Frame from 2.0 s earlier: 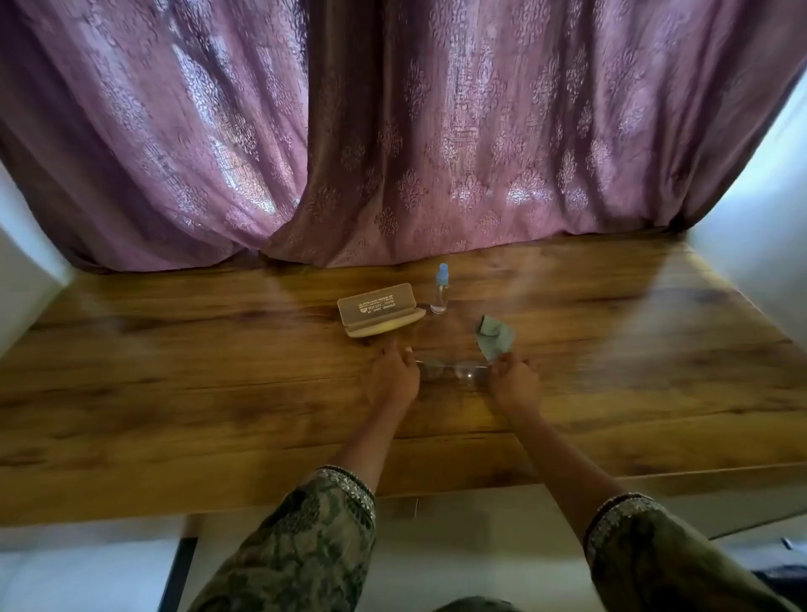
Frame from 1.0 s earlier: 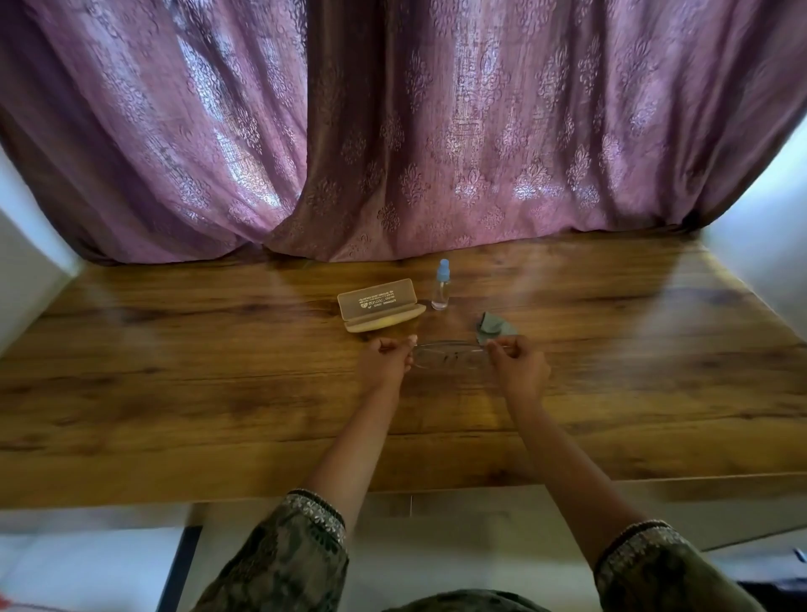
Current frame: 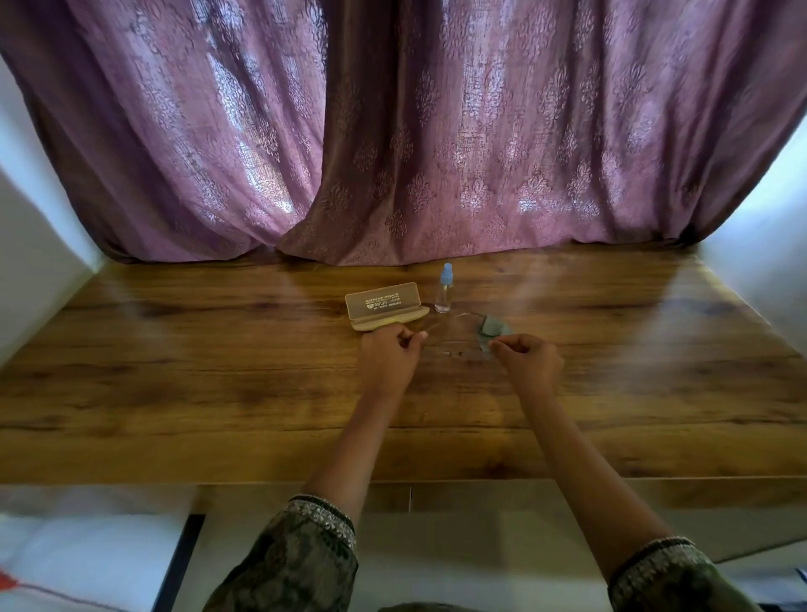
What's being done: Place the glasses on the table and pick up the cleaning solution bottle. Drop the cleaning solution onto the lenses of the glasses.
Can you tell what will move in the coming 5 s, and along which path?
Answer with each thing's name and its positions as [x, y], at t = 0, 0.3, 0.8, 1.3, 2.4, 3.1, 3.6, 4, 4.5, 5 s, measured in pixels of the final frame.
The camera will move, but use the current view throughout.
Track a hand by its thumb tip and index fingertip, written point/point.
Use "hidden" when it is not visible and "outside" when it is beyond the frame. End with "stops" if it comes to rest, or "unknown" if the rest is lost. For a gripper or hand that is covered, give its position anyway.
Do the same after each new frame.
thin-framed eyeglasses: [454, 351] [455, 349] [459, 345] [460, 343] [385, 250] [379, 232] [386, 232] [401, 237] [417, 243] [427, 240]
small clear spray bottle with blue top: [445, 289] [445, 289] [445, 289] [445, 289] [445, 289] [443, 287] [451, 289] [454, 283] [421, 279] [408, 269]
left hand: [426, 331]/[417, 343] [410, 322]/[406, 339] [414, 323]/[410, 341] [412, 320]/[417, 321] [342, 260]/[354, 272] [341, 239]/[349, 248] [349, 239]/[355, 246] [358, 240]/[368, 251] [373, 244]/[383, 256] [376, 246]/[387, 260]
right hand: [494, 339]/[496, 340] [492, 338]/[493, 338] [491, 330]/[489, 342] [508, 322]/[507, 322] [463, 300]/[463, 301] [436, 296]/[444, 288] [443, 294]/[457, 290] [444, 289]/[452, 288] [412, 280]/[424, 246] [404, 277]/[407, 235]

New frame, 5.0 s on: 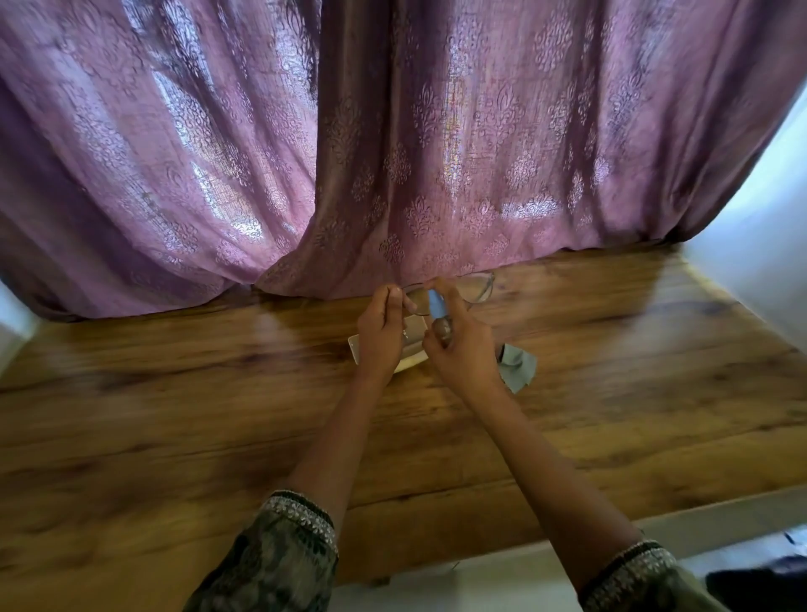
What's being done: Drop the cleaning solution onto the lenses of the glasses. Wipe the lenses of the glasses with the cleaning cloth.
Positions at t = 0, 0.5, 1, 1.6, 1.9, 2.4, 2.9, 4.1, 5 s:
thin-framed eyeglasses: [454, 281] [453, 281] [434, 287] [437, 292] [436, 291] [427, 287] [426, 287] [433, 292] [469, 327]
small clear spray bottle with blue top: [440, 319] [436, 315] [478, 296] [474, 309] [473, 310] [500, 325] [474, 352] [473, 359] [473, 359]
left hand: [394, 292]/[410, 307] [392, 292]/[406, 308] [379, 292]/[395, 306] [384, 294]/[399, 309] [383, 294]/[399, 309] [376, 293]/[390, 305] [376, 294]/[390, 306] [382, 300]/[398, 313] [408, 334]/[429, 352]
right hand: [433, 326]/[433, 279] [428, 327]/[427, 274] [467, 300]/[482, 244] [467, 319]/[471, 271] [467, 321]/[472, 273] [495, 328]/[496, 319] [473, 358]/[478, 344] [509, 382]/[516, 368] [516, 369]/[521, 361]

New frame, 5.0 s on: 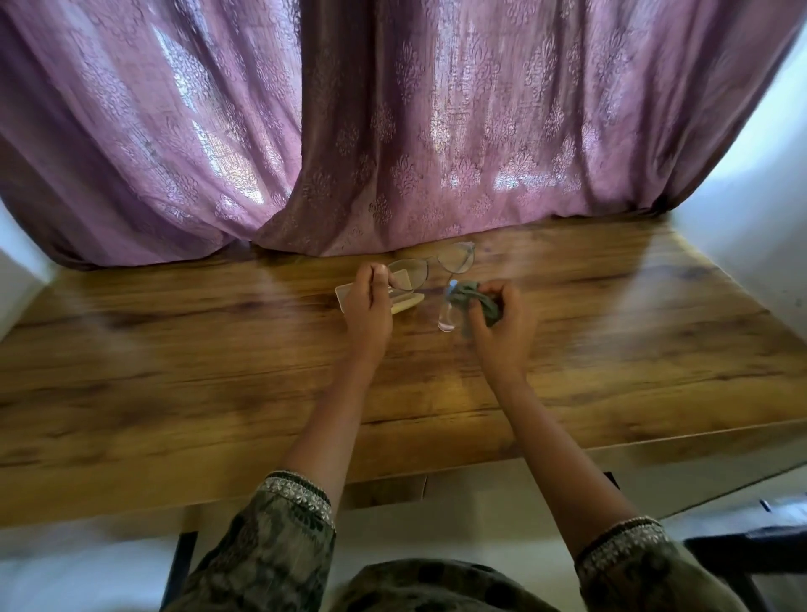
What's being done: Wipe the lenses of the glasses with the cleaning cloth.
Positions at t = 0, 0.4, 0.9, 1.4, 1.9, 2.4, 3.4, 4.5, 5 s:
thin-framed eyeglasses: [432, 261] [414, 246] [414, 248] [424, 245] [434, 244] [439, 246] [439, 243] [440, 231] [437, 231]
grey-green cleaning cloth: [478, 303] [422, 260] [422, 265] [430, 267] [433, 263] [436, 262] [433, 260] [425, 242] [414, 244]
left hand: [379, 267]/[395, 281] [374, 259]/[390, 277] [366, 254]/[383, 273] [379, 253]/[397, 273] [381, 254]/[400, 272] [386, 257]/[404, 273] [383, 257]/[402, 273] [384, 241]/[401, 260] [382, 243]/[398, 260]
right hand: [475, 301]/[478, 293] [414, 263]/[422, 252] [412, 270]/[419, 258] [423, 264]/[422, 242] [436, 274]/[425, 253] [445, 274]/[434, 255] [442, 276]/[431, 253] [432, 258]/[420, 240] [429, 256]/[418, 239]

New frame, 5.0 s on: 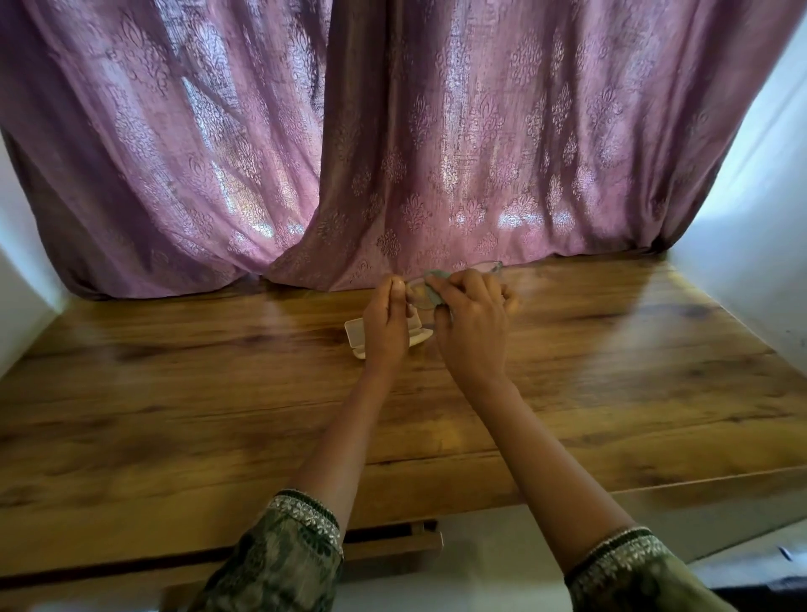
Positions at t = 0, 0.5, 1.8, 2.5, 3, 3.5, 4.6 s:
grey-green cleaning cloth: [434, 289] [438, 297] [420, 299] [432, 306] [439, 304] [444, 302] [468, 288]
right hand: [443, 298]/[432, 281] [447, 304]/[436, 286] [427, 314]/[414, 292] [446, 316]/[431, 294] [451, 319]/[436, 294] [456, 312]/[441, 291] [479, 299]/[463, 273]

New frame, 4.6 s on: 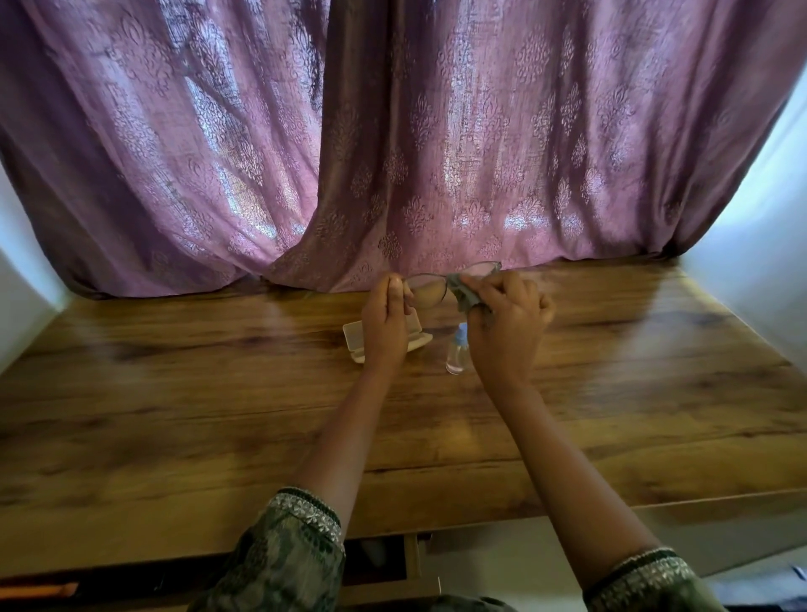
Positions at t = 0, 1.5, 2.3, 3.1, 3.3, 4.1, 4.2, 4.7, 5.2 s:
thin-framed eyeglasses: [451, 279] [447, 283] [449, 281] [442, 286] [443, 285] [438, 285] [438, 285] [409, 291] [399, 288]
grey-green cleaning cloth: [465, 294] [485, 298] [493, 280] [469, 309] [492, 286] [476, 307] [490, 290] [511, 385] [514, 404]
left hand: [393, 280]/[411, 297] [389, 281]/[406, 297] [389, 278]/[406, 295] [382, 282]/[401, 300] [383, 283]/[402, 299] [378, 282]/[396, 299] [379, 284]/[397, 300] [352, 288]/[369, 304] [348, 288]/[364, 305]
right hand: [477, 306]/[461, 278] [486, 297]/[483, 284] [492, 281]/[485, 270] [474, 306]/[471, 296] [489, 286]/[482, 277] [481, 303]/[477, 290] [490, 288]/[485, 277] [517, 385]/[519, 378] [506, 312]/[491, 305]

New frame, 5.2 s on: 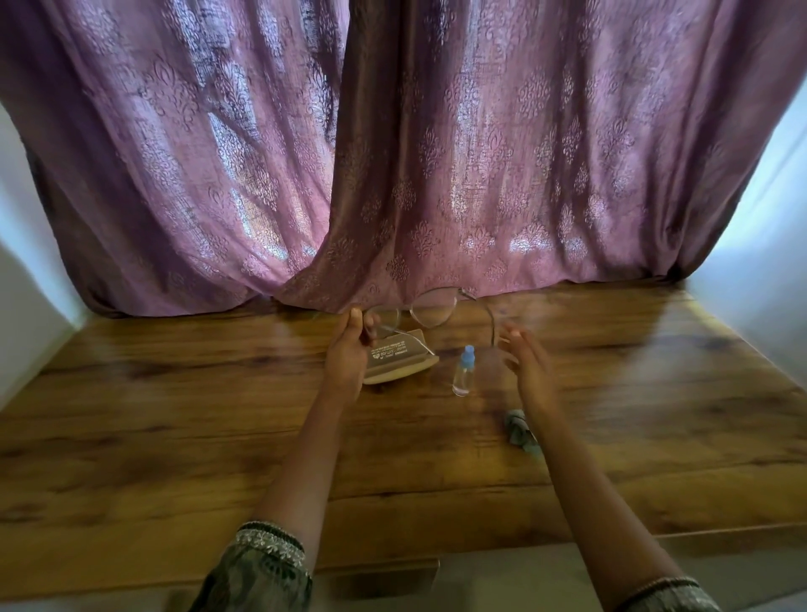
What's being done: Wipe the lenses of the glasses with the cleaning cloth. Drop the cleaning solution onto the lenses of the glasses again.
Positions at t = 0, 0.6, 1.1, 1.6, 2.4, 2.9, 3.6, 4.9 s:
thin-framed eyeglasses: [407, 312] [408, 318] [415, 319] [419, 303] [402, 302] [420, 302] [451, 307] [448, 318]
small clear spray bottle with blue top: [464, 371] [464, 371] [464, 371] [464, 371] [459, 370] [464, 357] [432, 331] [479, 333]
left hand: [357, 311]/[373, 328] [367, 291]/[377, 278] [402, 309]/[402, 296] [381, 309]/[380, 298] [373, 311]/[369, 306] [385, 312]/[381, 308] [399, 323]/[402, 315] [398, 330]/[403, 322]
right hand: [511, 336]/[497, 328] [506, 307]/[489, 311] [491, 315]/[476, 324] [518, 343]/[507, 344] [455, 372]/[459, 364] [458, 368]/[460, 352] [428, 338]/[425, 291] [473, 345]/[475, 299]

